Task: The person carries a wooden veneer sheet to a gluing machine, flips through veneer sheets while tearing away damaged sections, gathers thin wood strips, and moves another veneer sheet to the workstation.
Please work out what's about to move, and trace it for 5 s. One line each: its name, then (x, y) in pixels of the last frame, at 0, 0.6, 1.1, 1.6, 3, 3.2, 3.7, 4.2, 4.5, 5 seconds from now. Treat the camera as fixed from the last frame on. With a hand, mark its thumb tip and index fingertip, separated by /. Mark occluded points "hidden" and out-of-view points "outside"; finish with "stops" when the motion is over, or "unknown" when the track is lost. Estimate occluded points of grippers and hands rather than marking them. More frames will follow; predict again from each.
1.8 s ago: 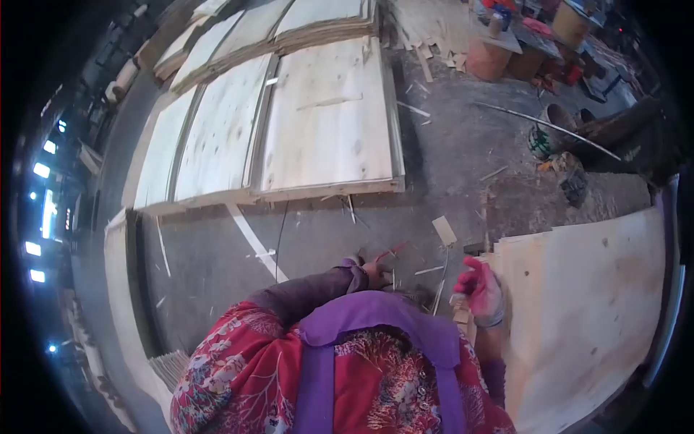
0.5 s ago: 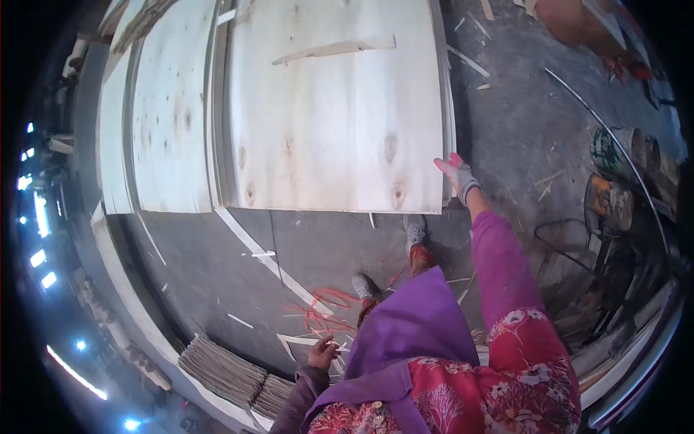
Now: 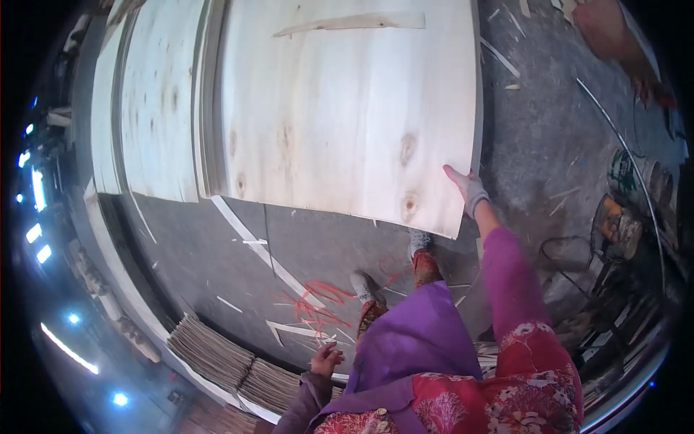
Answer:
pale veneer sheets with knots and split edge: (349, 109) (297, 146) (336, 226) (385, 182) hidden hidden hidden hidden hidden outside
left hand: (336, 351)/(335, 344) (271, 240)/(302, 222) (345, 347)/(358, 340) (366, 349)/(374, 340) unknown
right hand: (448, 169)/(459, 164) (464, 196)/(437, 192) (524, 377)/(517, 356) (563, 246)/(551, 238) unknown

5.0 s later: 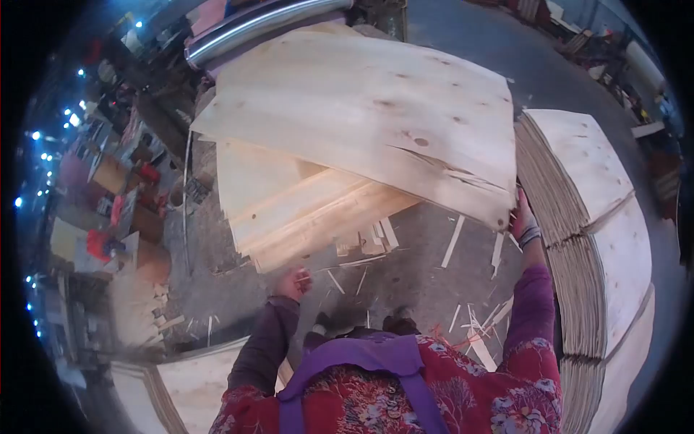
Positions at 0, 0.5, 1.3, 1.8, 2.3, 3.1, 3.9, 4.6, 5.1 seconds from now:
pale veneer sheets with knots and split edge: (374, 114) (366, 133) (384, 133) (390, 111) (368, 135) (303, 177) (223, 242) (176, 232) (230, 139)
left hand: (294, 267)/(301, 267) (307, 277)/(324, 277) (332, 276)/(339, 268) (462, 214)/(463, 221) (347, 295)/(344, 277) (249, 286)/(243, 277) (169, 261)/(172, 254) (192, 292)/(192, 276) (214, 277)/(214, 270)
right hand: (522, 192)/(511, 198) (443, 247)/(430, 249) (470, 178)/(462, 182) (500, 149)/(498, 149) (461, 222)/(445, 227) (394, 287)/(383, 287) (370, 269)/(348, 270) (366, 235)/(359, 238) (330, 177)/(331, 198)

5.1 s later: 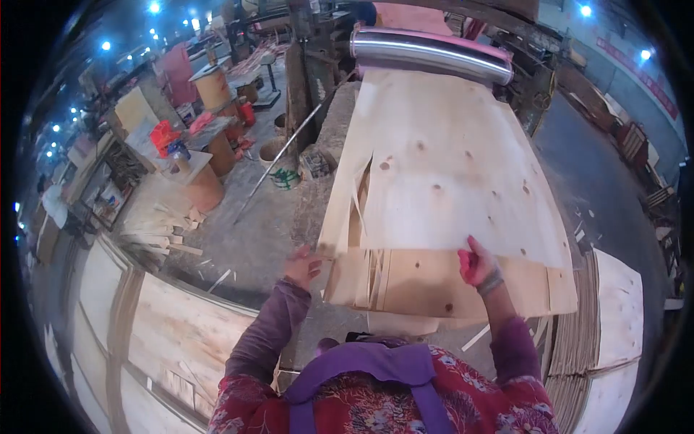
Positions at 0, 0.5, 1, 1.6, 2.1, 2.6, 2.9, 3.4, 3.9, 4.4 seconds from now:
pale veneer sheets with knots and split edge: (445, 163) (430, 114) (434, 111) (434, 111) hidden hidden hidden hidden hidden hidden
split veneer sheet with knots: (445, 282) (445, 282) (444, 226) (449, 210) (443, 202) (456, 218) (451, 215) (450, 154) (439, 110) (441, 109)
split pale veneer sheet: hidden hidden hidden hidden hidden hidden hidden (457, 279) (457, 279) (447, 219)
left hand: (312, 255)/(311, 248) (349, 284)/(344, 277) (374, 295)/(366, 279) (366, 263)/(357, 246) (361, 278)/(353, 262) (381, 256)/(384, 253) (349, 313)/(353, 309) (335, 288)/(335, 281) (349, 309)/(348, 305) (369, 260)/(363, 255)
right hand: (473, 236)/(463, 253) (449, 150)/(442, 153) (465, 265)/(450, 273) (406, 235)/(394, 241) (535, 179)/(527, 178) (494, 316)/(472, 335) (503, 326)/(476, 332) (471, 221)/(466, 237) (455, 143)/(446, 147) (479, 278)/(462, 292)

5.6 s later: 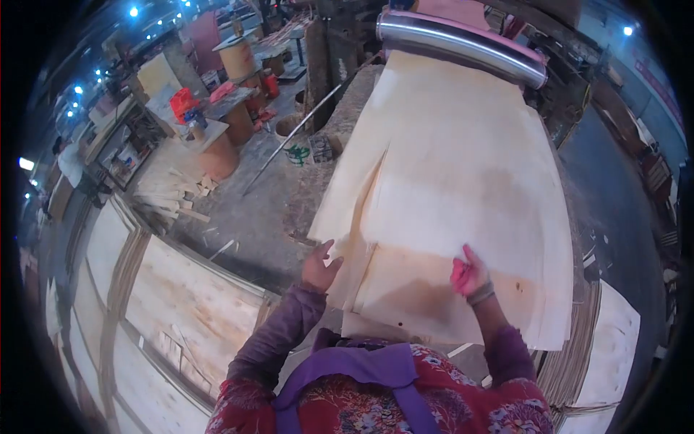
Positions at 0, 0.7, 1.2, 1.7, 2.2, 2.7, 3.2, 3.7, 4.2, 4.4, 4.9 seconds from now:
split pale veneer sheet: (450, 163) (445, 103) hidden hidden hidden hidden hidden hidden hidden hidden hidden
split pale veneer sheet: (445, 298) (445, 298) (430, 232) (427, 230) (421, 210) (453, 129) (443, 78) (443, 78) hidden hidden hidden
streaked veneer sheet: hidden hidden hidden hidden hidden (437, 262) (442, 223) (453, 211) (438, 199) (451, 166) (453, 108)
left hand: (339, 259)/(331, 241) (343, 296)/(334, 285) (349, 289)/(342, 289) (345, 315)/(334, 313) (343, 318)/(338, 315) (355, 305)/(354, 291) (328, 288)/(314, 268) (324, 262)/(318, 247) (293, 275)/(287, 263) (300, 264)/(294, 253) (318, 294)/(314, 283)
right hand: (470, 248)/(460, 257) (455, 200)/(447, 198) (452, 335)/(432, 342) (453, 347)/(428, 361) (477, 342)/(462, 347) (483, 186)/(477, 196) (463, 239)/(453, 232) (460, 339)/(437, 355) (475, 322)/(462, 334) (485, 252)/(476, 271) (477, 166)/(470, 165)

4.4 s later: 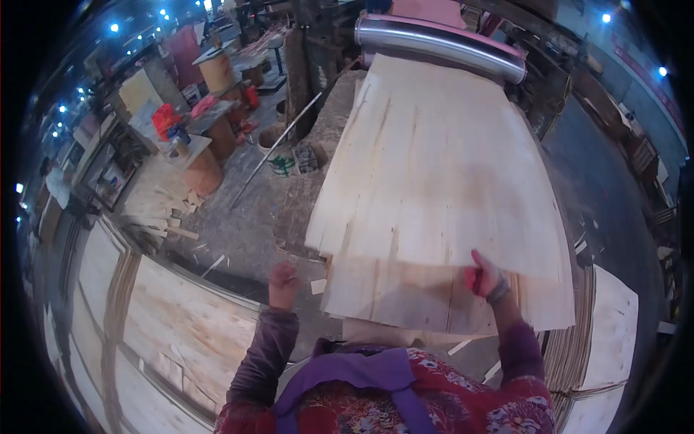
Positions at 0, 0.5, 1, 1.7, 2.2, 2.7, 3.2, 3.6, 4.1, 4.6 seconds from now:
streaked veneer sheet: (439, 168) (436, 110) (444, 91) (444, 91) hidden hidden hidden hidden hidden hidden
cracked veneer sheet: (434, 298) (434, 298) (447, 224) (449, 206) (457, 137) (458, 69) (458, 69) (458, 69) hidden hidden
cracked veneer sheet: hidden hidden hidden hidden (451, 268) (446, 227) (457, 209) (453, 212) (462, 143) (451, 73)
brown-streaked veneer sheet: hidden hidden hidden hidden hidden hidden hidden hidden (445, 276) (442, 231)
left hand: (295, 276)/(288, 266) (316, 305)/(311, 295) (338, 293)/(332, 283) (304, 287)/(308, 284) (330, 269)/(330, 264) (343, 298)/(337, 284) (354, 277)/(355, 267) (312, 286)/(312, 278) (333, 284)/(332, 272) (339, 308)/(331, 292)
right hand: (478, 250)/(471, 270) (463, 165)/(456, 164) (478, 303)/(455, 311) (475, 320)/(461, 333) (480, 198)/(477, 207) (443, 204)/(430, 203) (469, 332)/(444, 347) (490, 319)/(472, 327) (489, 200)/(479, 211) (458, 186)/(444, 184)

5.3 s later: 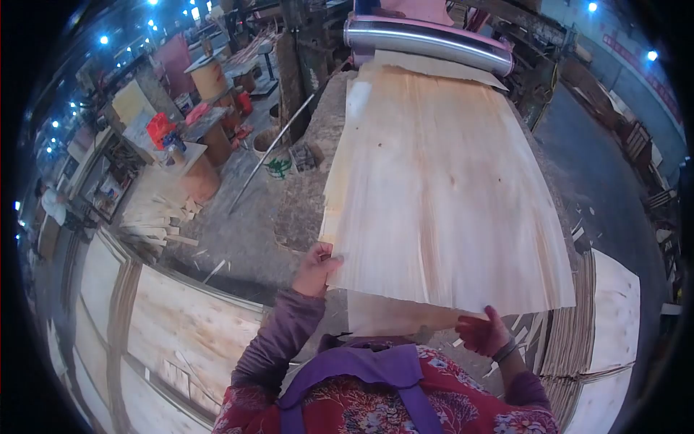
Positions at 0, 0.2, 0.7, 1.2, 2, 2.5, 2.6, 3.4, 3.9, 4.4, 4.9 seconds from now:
brown-streaked veneer sheet: (445, 190) (445, 188) (460, 136) (446, 79) (446, 79) hidden hidden hidden hidden hidden hidden
smooth pale veneer sheet: hidden hidden (450, 271) (450, 271) (440, 206) (437, 175) (434, 160) (435, 106) (405, 61) (405, 61) hidden
blotchy veneer sheet: hidden hidden hidden hidden hidden hidden (455, 264) (455, 264) (423, 170) (427, 149) (432, 137)
left hand: (341, 260)/(337, 250) (323, 264)/(320, 255) (342, 286)/(340, 277) (345, 312)/(336, 303) (362, 300)/(366, 292) (296, 284)/(296, 275) (299, 289)/(298, 281) (320, 285)/(321, 283) (325, 207)/(322, 203) (339, 193)/(335, 188) (332, 153)/(333, 150)
right hand: (488, 306)/(461, 322) (504, 292)/(486, 301) (484, 208)/(484, 219) (462, 152)/(455, 152) (486, 317)/(468, 333) (430, 270)/(417, 284) (433, 239)/(415, 250) (422, 162)/(411, 164) (453, 258)/(433, 257) (438, 264)/(420, 259) (447, 219)/(429, 219)

